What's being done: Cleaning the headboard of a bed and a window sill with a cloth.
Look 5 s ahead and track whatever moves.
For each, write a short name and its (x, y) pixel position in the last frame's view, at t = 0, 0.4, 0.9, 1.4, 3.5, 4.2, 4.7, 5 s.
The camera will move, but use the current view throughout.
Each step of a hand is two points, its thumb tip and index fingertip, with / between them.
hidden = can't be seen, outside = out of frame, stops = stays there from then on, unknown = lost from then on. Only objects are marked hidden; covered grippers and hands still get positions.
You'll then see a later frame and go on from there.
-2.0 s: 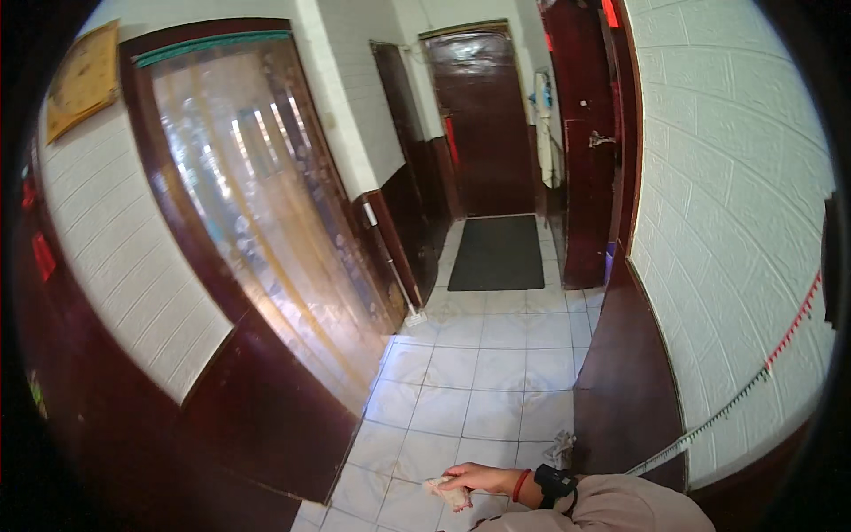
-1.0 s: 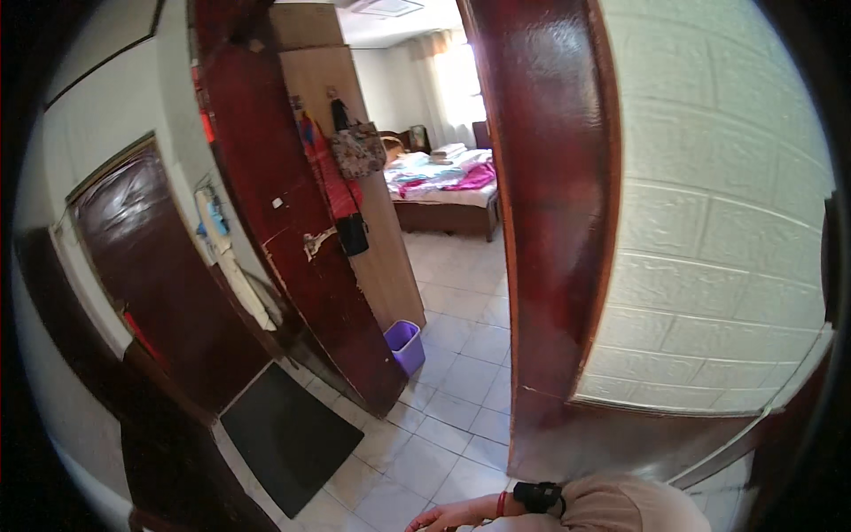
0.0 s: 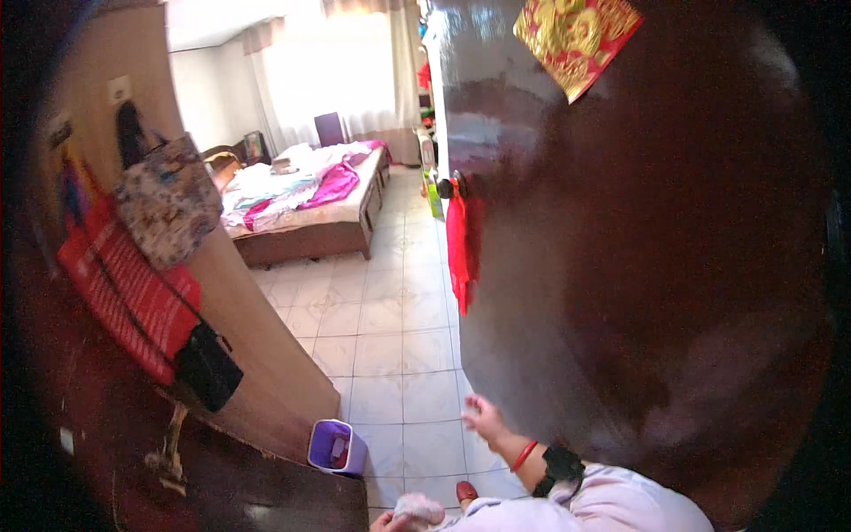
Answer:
small beige rag with pink trim: (418, 509) (398, 423) (378, 321) (359, 274) (220, 228) (200, 224) (178, 238) (167, 251)
left hand: (406, 517)/(406, 514) (385, 419)/(391, 419) (373, 328)/(377, 327) (354, 277)/(358, 276) (187, 203)/(190, 207) (183, 207)/(184, 209) (179, 237)/(179, 242) (165, 249)/(165, 254)
right hand: (459, 415)/(463, 399) (468, 318)/(479, 307) (469, 307)/(470, 307) (363, 269)/(358, 276) (219, 224)/(220, 231) (201, 221)/(199, 226) (179, 231)/(179, 238) (169, 239)/(170, 246)

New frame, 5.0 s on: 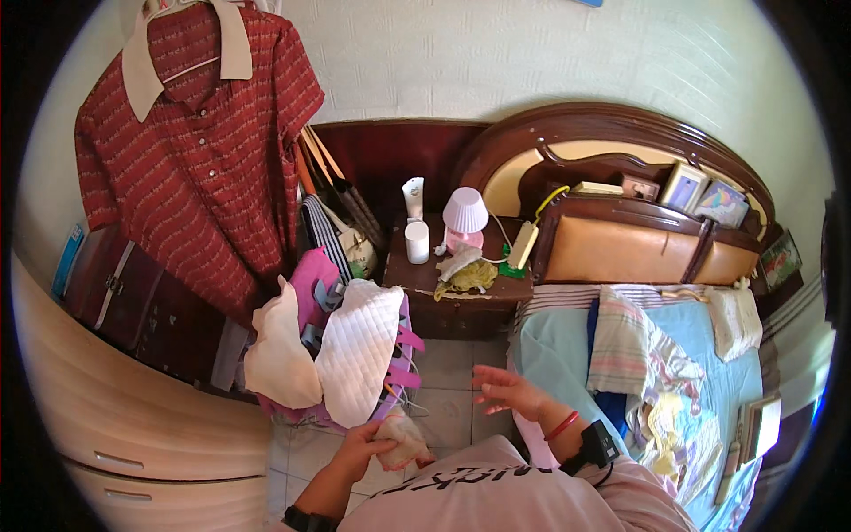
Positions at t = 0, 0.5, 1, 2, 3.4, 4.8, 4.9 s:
small beige rag with pink trim: (402, 440) (400, 406) (437, 422) (405, 380) (338, 451) (460, 306) (452, 299)
white cylindrical jar: (418, 242) (418, 242) (418, 251) (451, 289) (408, 262) stops
left hand: (394, 446)/(398, 426) (396, 406)/(391, 394) (441, 421)/(422, 420) (397, 398)/(384, 374) (361, 457)/(311, 465) (440, 320)/(440, 318) (432, 312)/(433, 312)
right hand: (485, 389)/(474, 377) (433, 265)/(435, 243) (418, 255)/(408, 231) (458, 293)/(445, 261) (396, 247)/(388, 227) (458, 299)/(450, 306) (458, 297)/(445, 287)

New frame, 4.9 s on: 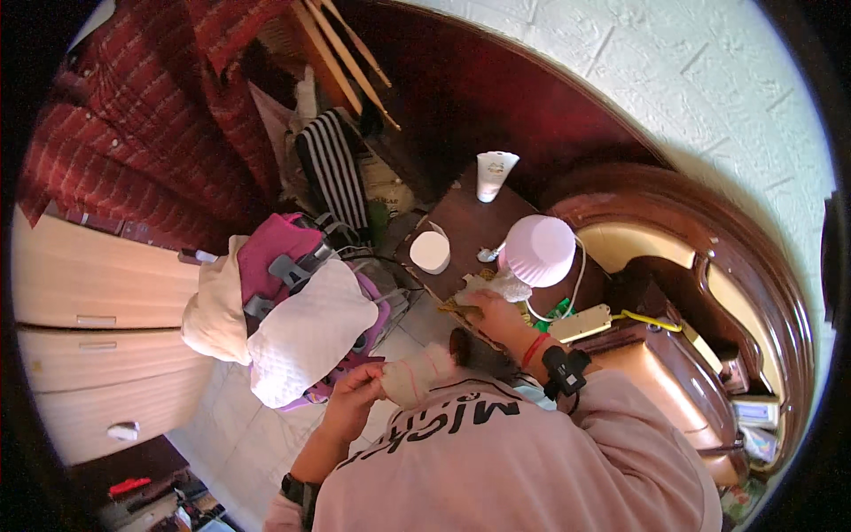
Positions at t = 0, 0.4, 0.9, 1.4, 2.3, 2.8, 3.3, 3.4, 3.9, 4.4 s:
small beige rag with pink trim: (418, 376) (400, 393) (356, 438) (332, 461) (219, 468) (173, 452) (154, 457) (156, 461) (136, 473) (113, 487)
left hand: (380, 381)/(386, 376) (380, 392)/(378, 375) (346, 438)/(346, 413) (319, 466)/(326, 452) (207, 476)/(207, 465) (177, 467)/(172, 457) (164, 473)/(161, 467) (166, 478)/(163, 473) (201, 518)/(206, 518) outside
right hand: (467, 325)/(464, 299) (495, 325)/(477, 288) (503, 321)/(489, 293) (435, 374)/(428, 347) (221, 457)/(221, 453) (171, 445)/(170, 440) (147, 449)/(150, 448) (147, 453)/(150, 452) (131, 471)/(133, 473) (107, 484)/(106, 483)

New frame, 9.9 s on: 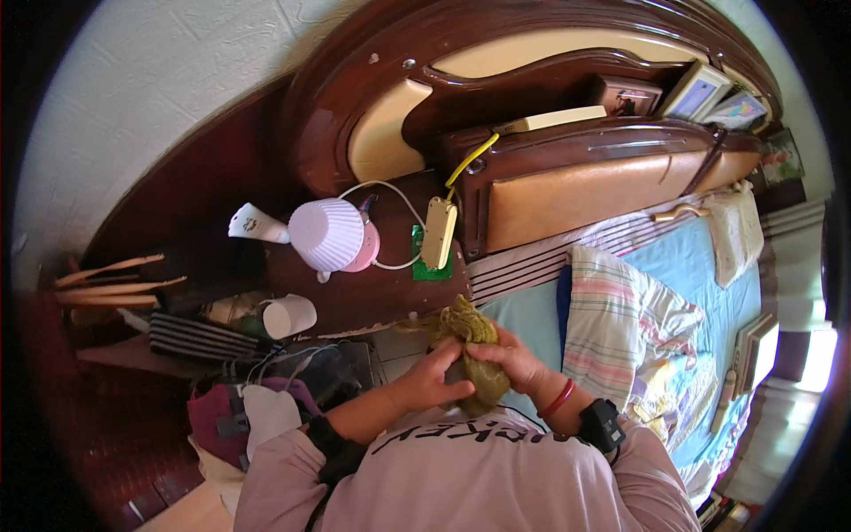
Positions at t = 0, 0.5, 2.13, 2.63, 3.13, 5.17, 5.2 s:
olive green cloth: (475, 351) (540, 328) (637, 1) hidden hidden (749, 93) (748, 94)
small grey-white rag: (365, 296) (364, 328) (358, 301) stops
left hand: (471, 383)/(473, 344) (367, 333)/(361, 312) (371, 89)/(338, 74) (369, 86)/(337, 72) (371, 86)/(337, 65) (485, 20)/outside (487, 21)/outside
right hand: (474, 347)/(465, 321) (580, 313)/(547, 296) outside unknown

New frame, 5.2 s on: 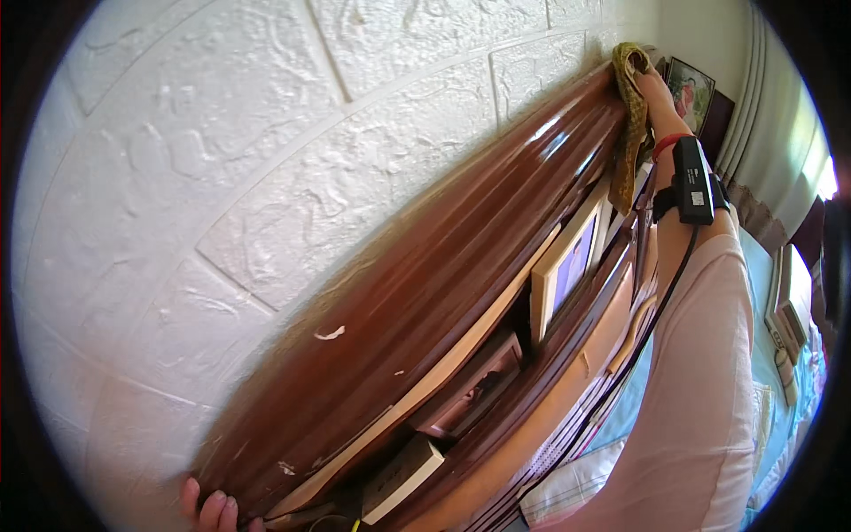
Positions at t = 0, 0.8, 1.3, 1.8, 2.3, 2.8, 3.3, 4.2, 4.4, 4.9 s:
olive green cloth: (630, 106) (382, 454) (255, 531) (279, 519) (317, 519) (320, 516) (327, 522) (377, 433) (518, 298) (532, 288)
left hand: (255, 522)/(227, 500) outside/(235, 529) outside outside outside outside outside (265, 500)/(252, 475) (263, 494)/(256, 467) (255, 493)/(245, 466)
right hand: (633, 75)/(634, 64) (380, 441)/(344, 402) outside outside (331, 531)/(301, 526) outside (347, 512)/(350, 484) (392, 411)/(371, 403) (535, 268)/(512, 264) (559, 269)/(591, 226)

